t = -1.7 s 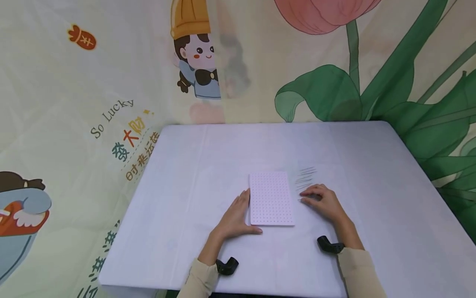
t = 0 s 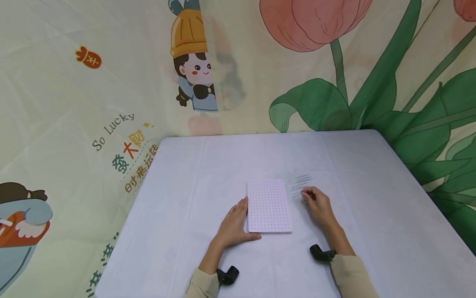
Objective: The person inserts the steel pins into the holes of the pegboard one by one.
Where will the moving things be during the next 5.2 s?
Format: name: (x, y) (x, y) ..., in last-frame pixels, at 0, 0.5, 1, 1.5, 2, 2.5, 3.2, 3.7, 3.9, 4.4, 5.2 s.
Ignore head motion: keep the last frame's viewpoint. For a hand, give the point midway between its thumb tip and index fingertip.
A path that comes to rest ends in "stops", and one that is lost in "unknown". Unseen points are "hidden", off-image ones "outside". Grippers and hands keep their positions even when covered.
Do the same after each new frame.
steel pin: (303, 195) (267, 209) (252, 219) (251, 220) stops
right hand: (301, 194) (268, 203) (252, 213) (250, 216) (249, 219) (249, 219) (250, 217) (250, 217) (252, 215) (288, 196) (297, 195)

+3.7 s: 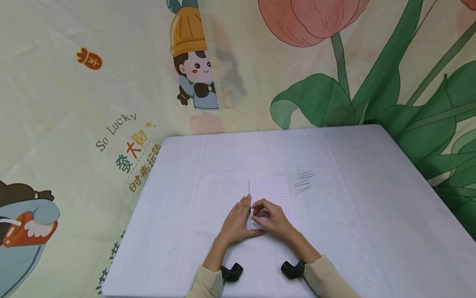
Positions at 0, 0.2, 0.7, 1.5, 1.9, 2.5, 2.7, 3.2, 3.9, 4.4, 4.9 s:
steel pin: (303, 190) (303, 190) (303, 190) (303, 190) (303, 190) (303, 190) (303, 190) (302, 193) (303, 195) (304, 193) (292, 193)
right hand: (252, 214) (253, 213) (290, 193) (299, 192) (300, 193) (300, 193) (300, 194) (301, 194) (302, 195) (303, 193) (293, 190)

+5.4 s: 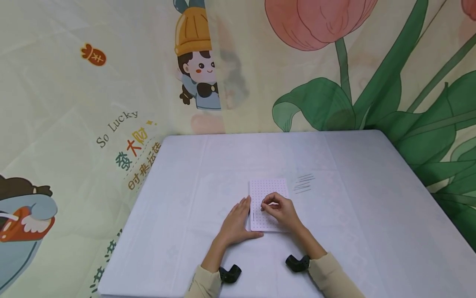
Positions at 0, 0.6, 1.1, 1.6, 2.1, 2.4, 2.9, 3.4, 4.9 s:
steel pin: (263, 208) (254, 213) (253, 216) stops
right hand: (262, 206) (253, 212) (252, 214) (252, 214) (253, 213) (254, 212) (278, 199) (303, 188) (301, 191)

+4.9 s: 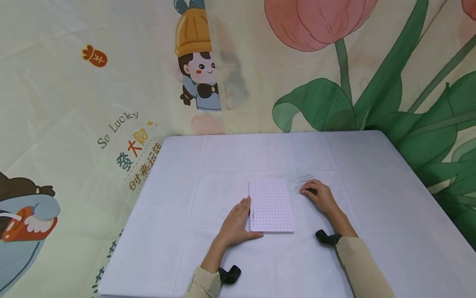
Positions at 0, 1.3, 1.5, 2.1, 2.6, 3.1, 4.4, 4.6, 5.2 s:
steel pin: (301, 192) (260, 205) (255, 208) (253, 212) stops
right hand: (301, 192) (261, 200) (255, 204) (251, 208) (251, 210) (251, 210) (287, 188) (296, 186) (298, 187)

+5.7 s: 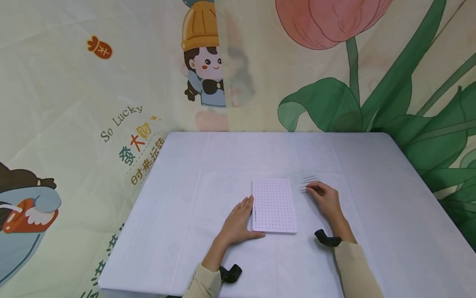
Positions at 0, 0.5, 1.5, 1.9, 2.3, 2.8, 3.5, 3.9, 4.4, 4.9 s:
steel pin: (306, 191) (306, 191) (305, 192) (303, 192) (300, 189) (275, 198) (256, 207) stops
right hand: (307, 188) (307, 190) (304, 193) (302, 192) (298, 185) (274, 194) (255, 205) stops

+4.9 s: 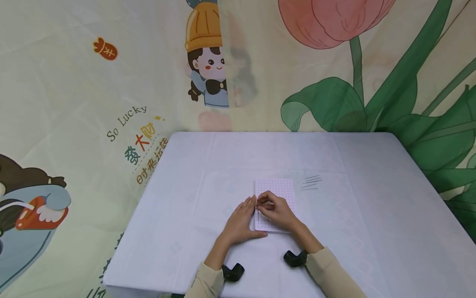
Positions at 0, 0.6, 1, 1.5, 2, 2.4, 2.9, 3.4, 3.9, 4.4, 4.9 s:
steel pin: (309, 189) (309, 189) (309, 189) (309, 189) (309, 190) (308, 190) (304, 189) (294, 188) (269, 200) (257, 202) (255, 205)
right hand: (257, 205) (275, 194) (304, 183) (309, 187) (308, 190) (308, 191) (303, 189) (292, 187) (269, 197) (257, 201) (256, 203)

